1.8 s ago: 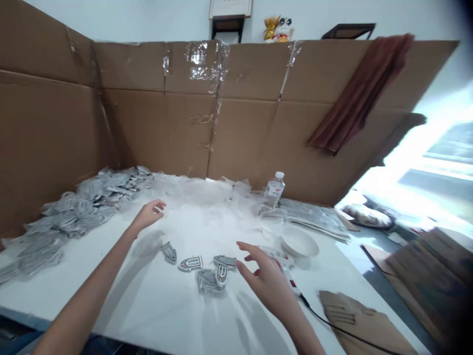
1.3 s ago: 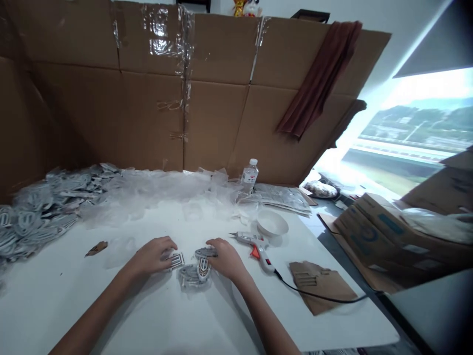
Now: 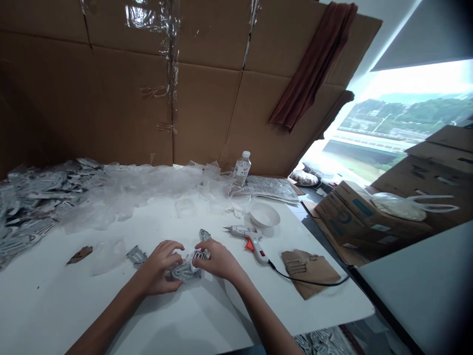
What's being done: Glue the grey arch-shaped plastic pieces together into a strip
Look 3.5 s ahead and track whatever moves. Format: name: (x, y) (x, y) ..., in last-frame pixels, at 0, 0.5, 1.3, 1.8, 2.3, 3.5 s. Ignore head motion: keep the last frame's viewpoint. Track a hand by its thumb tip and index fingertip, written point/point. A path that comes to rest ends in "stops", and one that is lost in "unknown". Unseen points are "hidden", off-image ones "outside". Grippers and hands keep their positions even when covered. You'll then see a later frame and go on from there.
small clear bag of grey pieces: (185, 270) (184, 270) (185, 261) (185, 264) (185, 266) (181, 262)
left hand: (174, 277)/(180, 267) (171, 273)/(176, 268) (177, 256)/(179, 263) (179, 261)/(186, 258) (180, 259)/(185, 261) (184, 272)/(184, 260)
right hand: (196, 263)/(195, 250) (208, 261)/(200, 257) (193, 260)/(188, 249) (197, 258)/(194, 256) (199, 260)/(195, 264) (197, 247)/(196, 250)

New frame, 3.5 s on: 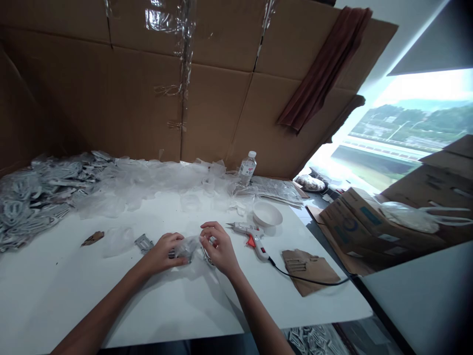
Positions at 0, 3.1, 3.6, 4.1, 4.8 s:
grey arch-shaped plastic piece: (208, 256) (208, 256) (208, 256) (208, 256) (204, 246)

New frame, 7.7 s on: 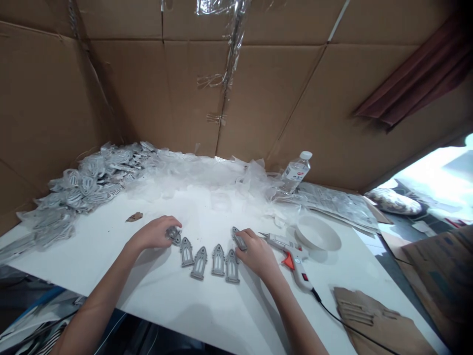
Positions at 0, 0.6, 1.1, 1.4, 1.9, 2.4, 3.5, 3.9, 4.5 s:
grey arch-shaped plastic piece: (174, 236) (177, 241) (182, 241) (184, 241) (190, 232) (185, 237) stops
grey arch-shaped plastic piece: (186, 252) (186, 252) (186, 252) (194, 255) (201, 244) stops
grey arch-shaped plastic piece: (200, 263) (200, 263) (200, 263) (204, 259) (211, 245) stops
grey arch-shaped plastic piece: (218, 260) (218, 260) (218, 260) (218, 259) (221, 244) stops
grey arch-shaped plastic piece: (232, 266) (232, 266) (232, 266) (229, 265) (231, 249) stops
grey arch-shaped plastic piece: (239, 240) (245, 252) (244, 270) (245, 267) (246, 262) (247, 257) stops
left hand: (168, 239)/(181, 228) (182, 244)/(181, 232) (198, 287)/(203, 240) (208, 274)/(213, 247) (212, 256)/(215, 233) (179, 216)/(180, 206) (177, 216)/(179, 208) (179, 218)/(181, 210) (180, 219)/(182, 211)
right hand: (242, 248)/(237, 237) (249, 260)/(244, 250) (231, 289)/(229, 247) (221, 274)/(215, 253) (223, 254)/(222, 236) (258, 237)/(257, 228) (326, 234)/(325, 224) (303, 231)/(309, 231) (302, 231)/(308, 232)

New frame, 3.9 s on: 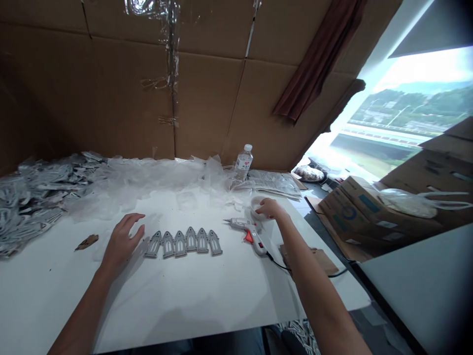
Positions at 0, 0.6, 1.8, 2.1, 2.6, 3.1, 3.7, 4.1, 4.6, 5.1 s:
bunch of small translucent plastic films: hidden (256, 208) (230, 211) (193, 233) (183, 237) (182, 237) (189, 240) stops
left hand: (143, 226)/(145, 218) (145, 226)/(147, 218) (169, 227)/(171, 223) (191, 234)/(190, 226) (186, 234)/(185, 230) (187, 234)/(186, 231) (192, 239)/(189, 243) (192, 240)/(189, 237) (193, 240)/(189, 243) (192, 241)/(188, 245)
right hand: (255, 208)/(260, 207) (255, 208)/(259, 208) (233, 207)/(234, 204) (194, 228)/(196, 224) (263, 198)/(266, 197) (234, 208)/(236, 207) (191, 235)/(192, 232) (191, 236)/(192, 237) (193, 236)/(193, 235) (196, 233)/(195, 232)

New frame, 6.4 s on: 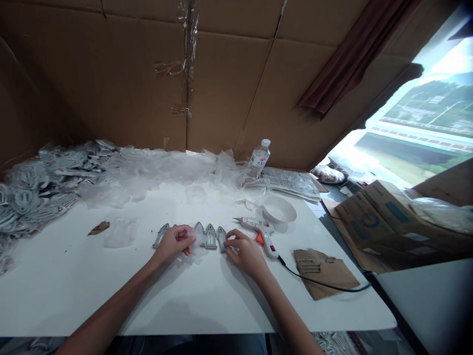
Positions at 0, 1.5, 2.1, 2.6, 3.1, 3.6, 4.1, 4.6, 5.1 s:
bunch of small translucent plastic films: (194, 244) (185, 233) (177, 224) (177, 224) (183, 228) (169, 220) (168, 218) (168, 217) (174, 220)
left hand: (199, 237)/(195, 238) (193, 230)/(190, 232) (184, 221)/(181, 223) (184, 222)/(181, 222) (189, 225)/(187, 226) (176, 215)/(174, 215) (173, 213)/(171, 213) (173, 213)/(171, 214) (179, 217)/(177, 218)
right hand: (231, 248)/(224, 251) (212, 233)/(209, 229) (205, 225)/(201, 225) (202, 231)/(197, 225) (193, 225)/(194, 228) (200, 226)/(196, 223) (193, 235)/(190, 235) (192, 237)/(189, 234) (187, 226)/(186, 221)

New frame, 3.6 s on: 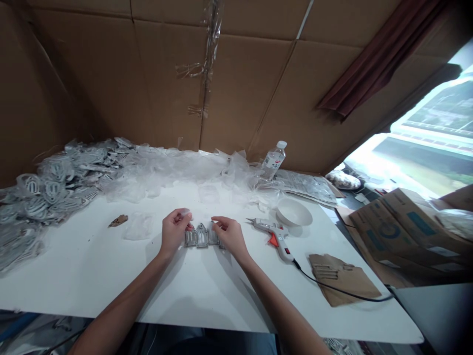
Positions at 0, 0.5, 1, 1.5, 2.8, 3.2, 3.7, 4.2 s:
bunch of small translucent plastic films: (186, 217) (185, 215) (185, 214) (190, 218) (168, 218) (174, 222) (162, 212) (162, 213)
left hand: (194, 213)/(190, 213) (191, 211)/(187, 210) (191, 211)/(188, 211) (195, 215)/(193, 216) (176, 217)/(175, 220) (178, 219)/(177, 222) (168, 210)/(166, 213) (169, 211)/(168, 214)
right hand: (215, 225)/(210, 222) (208, 233)/(205, 233) (206, 235)/(203, 232) (202, 224)/(201, 219) (194, 231)/(189, 226) (180, 224)/(181, 222) (185, 230)/(180, 225) (181, 226)/(178, 227)

